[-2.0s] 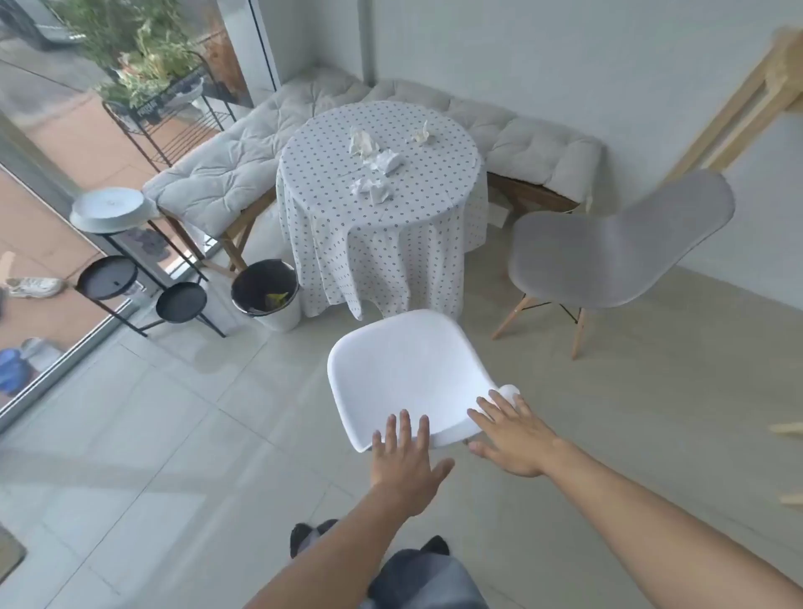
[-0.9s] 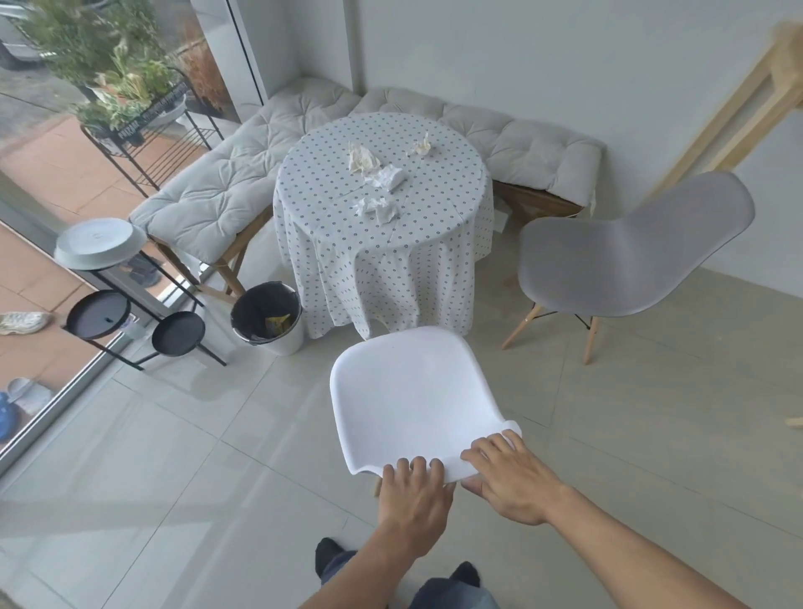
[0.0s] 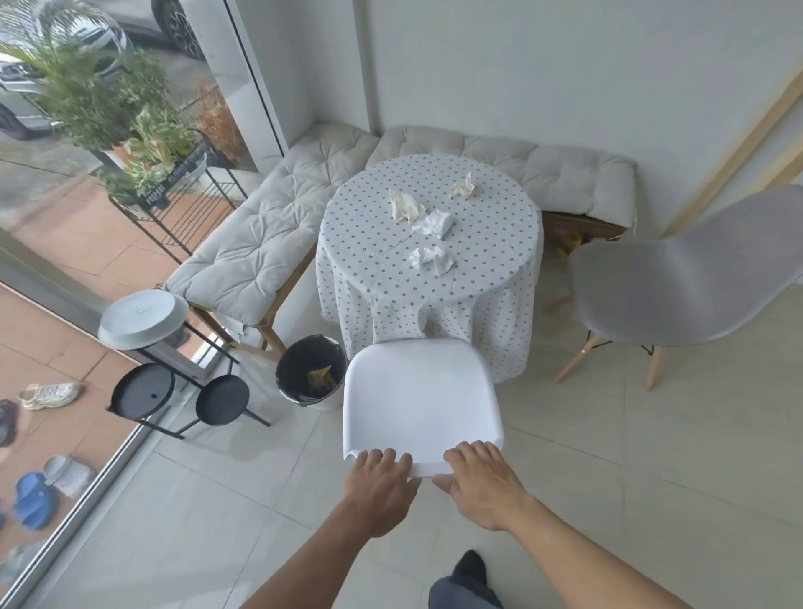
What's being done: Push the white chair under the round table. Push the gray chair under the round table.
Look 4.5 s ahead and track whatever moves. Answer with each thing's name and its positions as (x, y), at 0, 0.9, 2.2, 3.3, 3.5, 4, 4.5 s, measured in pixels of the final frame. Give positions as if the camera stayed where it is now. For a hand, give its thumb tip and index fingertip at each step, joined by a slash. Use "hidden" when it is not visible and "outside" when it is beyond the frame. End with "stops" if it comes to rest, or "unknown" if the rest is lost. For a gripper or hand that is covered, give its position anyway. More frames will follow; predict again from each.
white plastic chair: (422, 404) (401, 342) (417, 346) stops
left hand: (414, 477)/(397, 472) (367, 368)/(359, 362) (620, 289)/(608, 255) (707, 184)/(678, 168) (707, 180)/(672, 169) (746, 197)/(703, 190) (801, 223)/(751, 224)
right hand: (437, 476)/(450, 463) (387, 372)/(408, 373) (649, 294)/(669, 279) (742, 173)/(736, 165) (732, 172)/(716, 165) (767, 180)/(737, 171) (796, 201)/(757, 195)

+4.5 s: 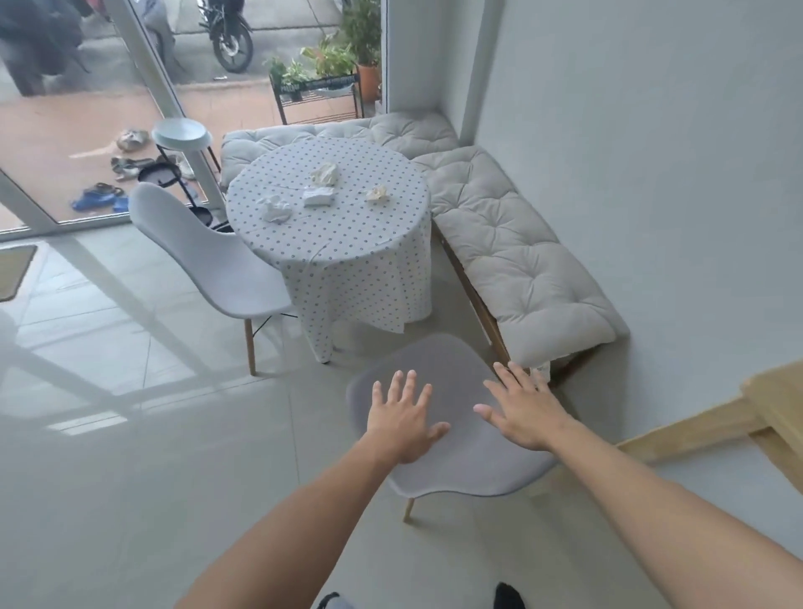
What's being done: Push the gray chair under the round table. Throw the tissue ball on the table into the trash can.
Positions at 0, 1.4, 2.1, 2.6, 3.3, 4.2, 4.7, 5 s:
gray chair: (452, 421) (431, 393) (403, 347) (391, 323) (398, 341) stops
left hand: (444, 421)/(423, 382) (513, 442)/(490, 441) (444, 365)/(428, 371) (431, 318)/(416, 326) (393, 270)/(376, 262) (272, 202)/(266, 191) (279, 204)/(276, 189) (277, 212)/(282, 204)
right hand: (479, 404)/(488, 379) (518, 435)/(517, 425) (451, 360)/(462, 357) (438, 312)/(447, 312) (416, 269)/(416, 261) (326, 197)/(337, 191) (302, 192)/(313, 186) (301, 202)/(304, 189)

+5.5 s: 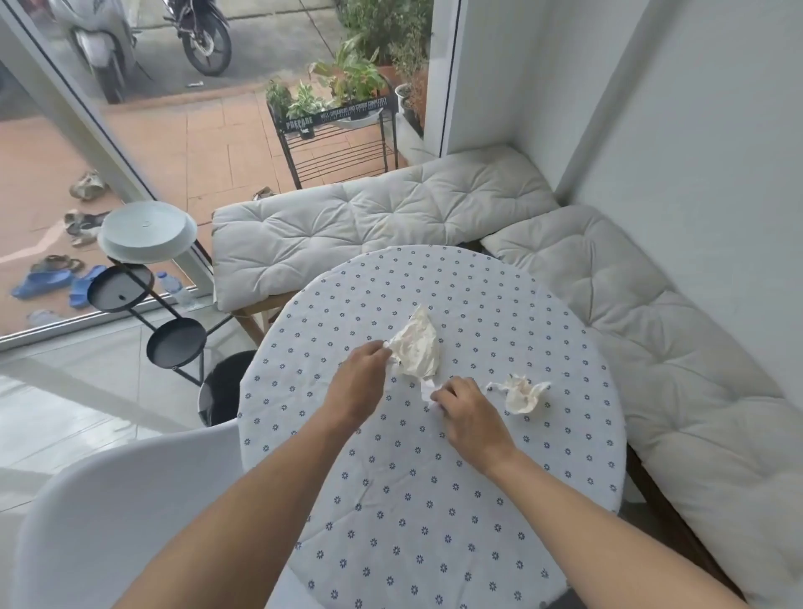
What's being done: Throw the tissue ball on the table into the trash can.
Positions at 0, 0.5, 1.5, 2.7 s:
folded white tissue wad: (432, 394) (499, 388) (406, 347) (231, 360)
large crumpled cream tissue: (415, 344) (429, 333) (314, 340) (206, 365)
small crumpled cream tissue: (522, 396) (526, 388) (401, 371) (224, 376)
left hand: (378, 364)/(378, 365) (430, 365)/(437, 340) (293, 347)/(308, 346) (190, 370)/(199, 367)
right hand: (452, 407)/(439, 403) (504, 405)/(506, 390) (400, 370)/(401, 353) (230, 373)/(222, 364)

